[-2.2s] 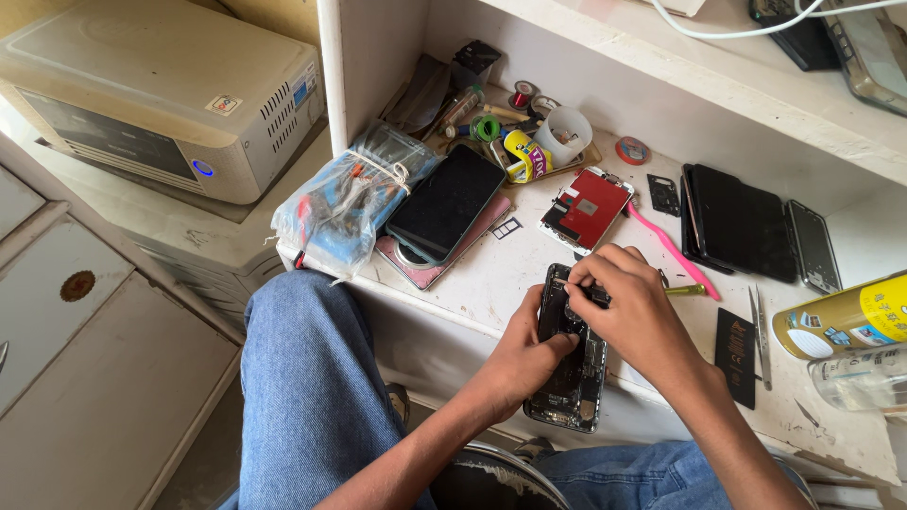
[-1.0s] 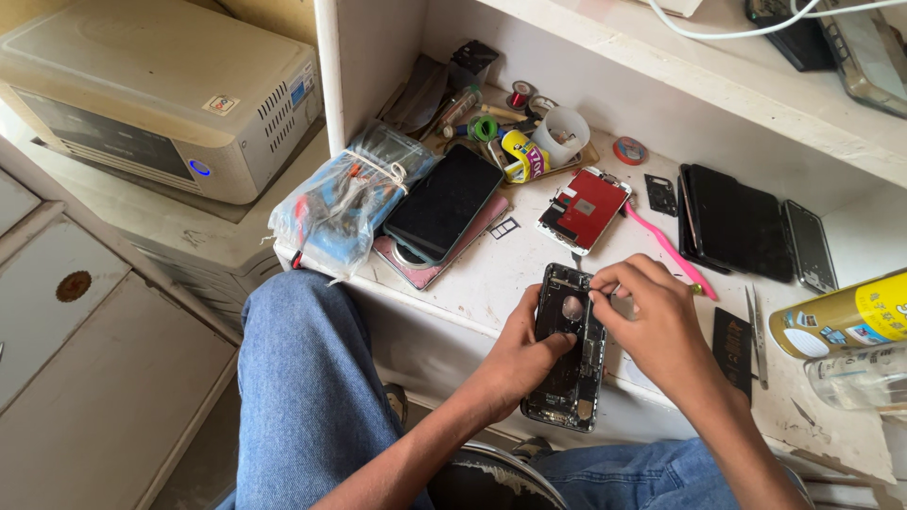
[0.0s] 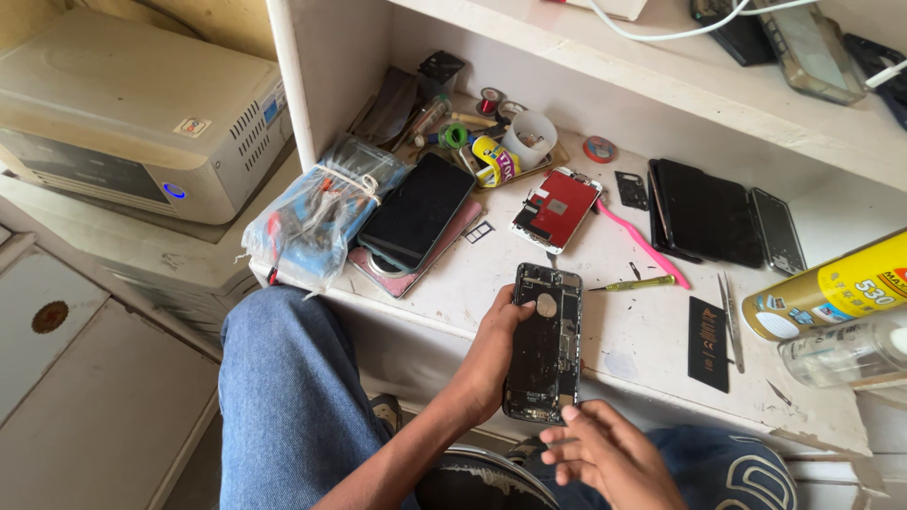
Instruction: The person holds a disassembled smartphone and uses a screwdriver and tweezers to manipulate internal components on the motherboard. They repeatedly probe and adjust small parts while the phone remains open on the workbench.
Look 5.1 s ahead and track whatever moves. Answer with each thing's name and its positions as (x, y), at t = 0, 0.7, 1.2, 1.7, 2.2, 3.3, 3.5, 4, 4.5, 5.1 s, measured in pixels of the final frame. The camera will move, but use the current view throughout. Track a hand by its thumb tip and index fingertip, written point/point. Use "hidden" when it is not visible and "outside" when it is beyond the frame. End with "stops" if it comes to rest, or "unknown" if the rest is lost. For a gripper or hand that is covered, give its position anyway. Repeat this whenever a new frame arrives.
open black smartphone chassis: (543, 344) (546, 362) stops
left hand: (527, 308)/(544, 291) (522, 302)/(531, 273) (526, 299)/(533, 277) stops
right hand: (577, 408)/(566, 420) (580, 425)/(564, 434) (570, 429)/(557, 437) (570, 429)/(556, 440) (571, 429)/(556, 438) (574, 429)/(558, 438) (576, 429)/(559, 438) (576, 430)/(560, 439) (577, 429)/(559, 438) (567, 312)/(570, 294)

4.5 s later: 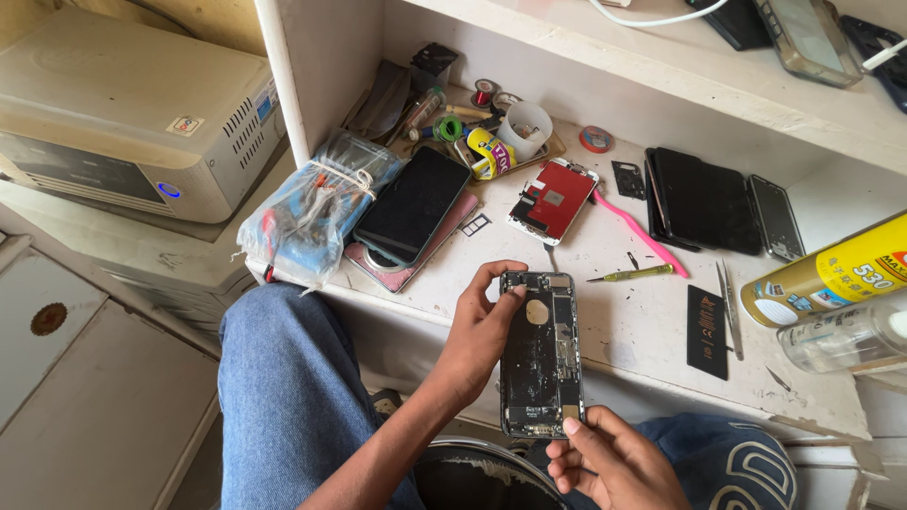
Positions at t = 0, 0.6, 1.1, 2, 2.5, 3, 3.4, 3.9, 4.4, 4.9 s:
right hand: (575, 417)/(558, 426) (563, 302)/(567, 284) (543, 285)/(553, 284) (535, 285)/(544, 285) (535, 285)/(542, 287) (534, 288)/(538, 288) (534, 288)/(537, 288) (535, 287)/(535, 291) (534, 286)/(535, 293) (545, 287)/(545, 297)

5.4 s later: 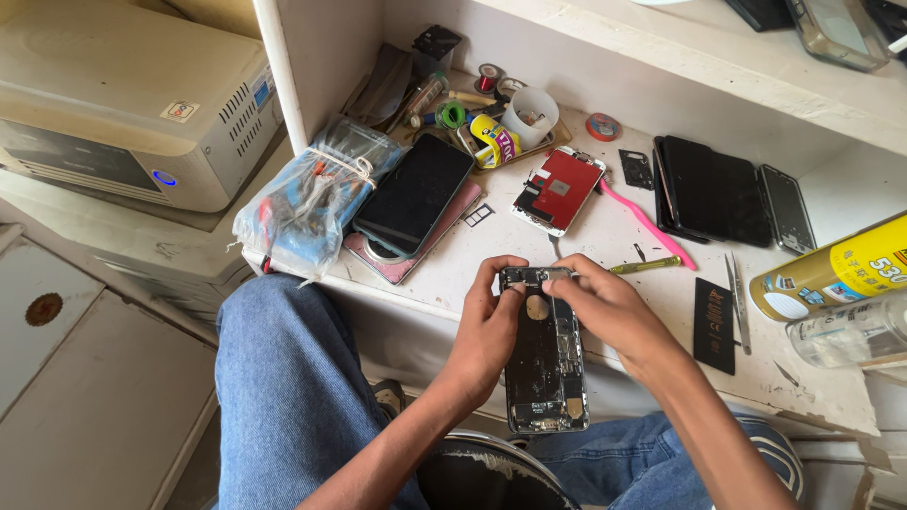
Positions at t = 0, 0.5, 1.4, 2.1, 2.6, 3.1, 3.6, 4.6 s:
metal tweezers: (738, 305) (738, 305) (738, 305) (743, 288) (757, 295) (610, 363) (571, 346) (558, 349)
right hand: (554, 282)/(547, 280) (604, 310)/(603, 303) (601, 356)/(607, 352) (724, 303)/(731, 291) (743, 293)/(761, 283) (633, 371)/(605, 339) (573, 363)/(573, 331) (561, 365)/(565, 340)

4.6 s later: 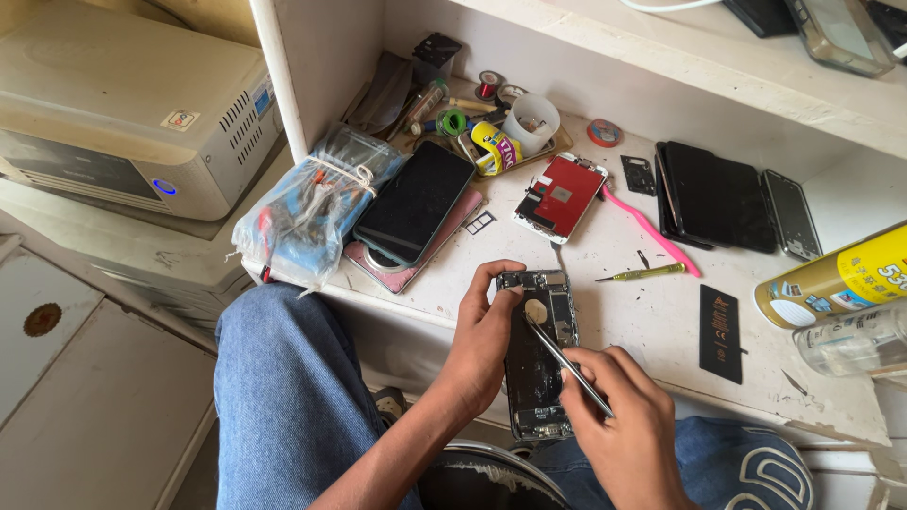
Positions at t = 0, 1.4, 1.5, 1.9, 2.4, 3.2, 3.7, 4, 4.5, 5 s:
metal tweezers: (565, 364) (565, 338) (570, 337) (566, 336) (565, 336) (565, 336) (596, 277) (579, 263) (568, 263) (567, 265)
right hand: (568, 378)/(571, 353) (589, 356)/(573, 346) (591, 351)/(570, 345) (581, 352)/(564, 346) (573, 352)/(558, 347) (578, 351)/(563, 348) (566, 302)/(578, 306) (539, 286)/(569, 281) (534, 289)/(560, 282) (536, 288)/(551, 278)

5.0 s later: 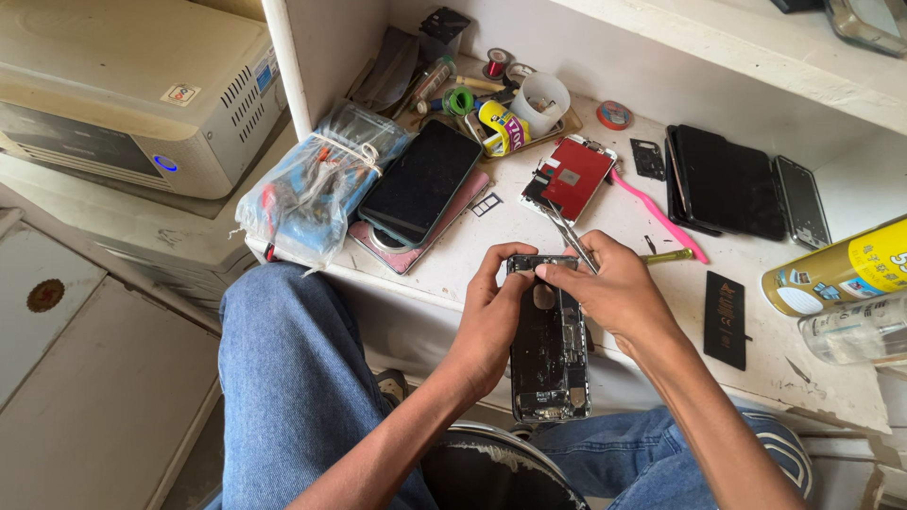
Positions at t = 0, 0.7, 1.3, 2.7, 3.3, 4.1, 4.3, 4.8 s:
metal tweezers: (575, 246) (623, 252) (692, 278) hidden hidden hidden hidden hidden
yellow-green precision screwdriver: (653, 258) (653, 258) (653, 258) (637, 303) (603, 277) (590, 276) (579, 272) (578, 267)
right hand: (542, 271)/(557, 262) (617, 262)/(616, 268) (681, 288)/(696, 271) (653, 314)/(647, 293) (605, 288)/(611, 271) (595, 290)/(600, 270) (583, 285)/(591, 265) (571, 270)/(591, 252)

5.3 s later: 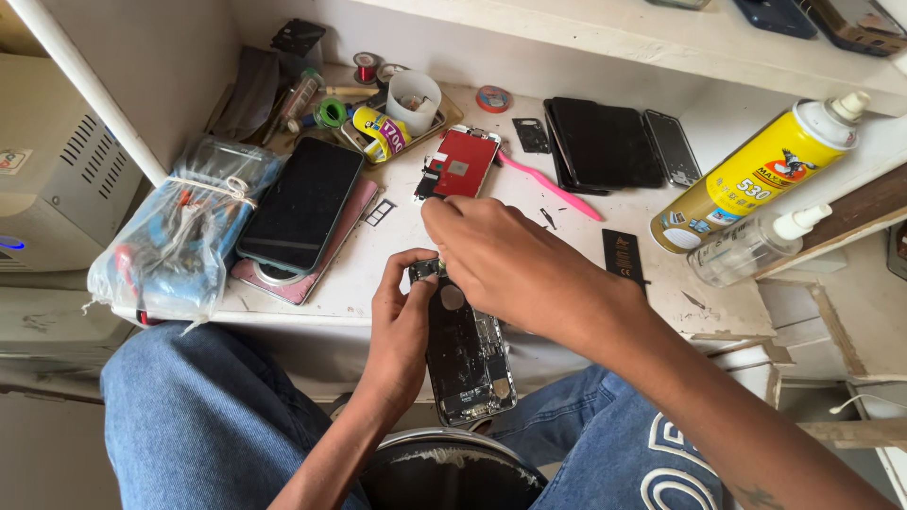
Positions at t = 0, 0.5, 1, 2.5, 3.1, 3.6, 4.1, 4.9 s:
open black smartphone chassis: (463, 341) (463, 343) (463, 342) (471, 346) (492, 309) (501, 325) (506, 329) (506, 336)
yellow-green precision screwdriver: (445, 255) (443, 254) (447, 249) (457, 251) (469, 245) (479, 237) stops
left hand: (432, 281)/(434, 260) (421, 280)/(437, 261) (421, 279)/(439, 257) (423, 285)/(443, 261) (431, 292)/(431, 251) (441, 282)/(459, 252) (453, 291)/(470, 256) (450, 295)/(470, 261)
right hand: (436, 251)/(454, 236) (441, 244)/(445, 230) (456, 248)/(445, 222) (449, 246)/(463, 247) (453, 248)/(487, 257) (478, 246)/(476, 231) (485, 245)/(480, 234) (479, 253)/(478, 244)

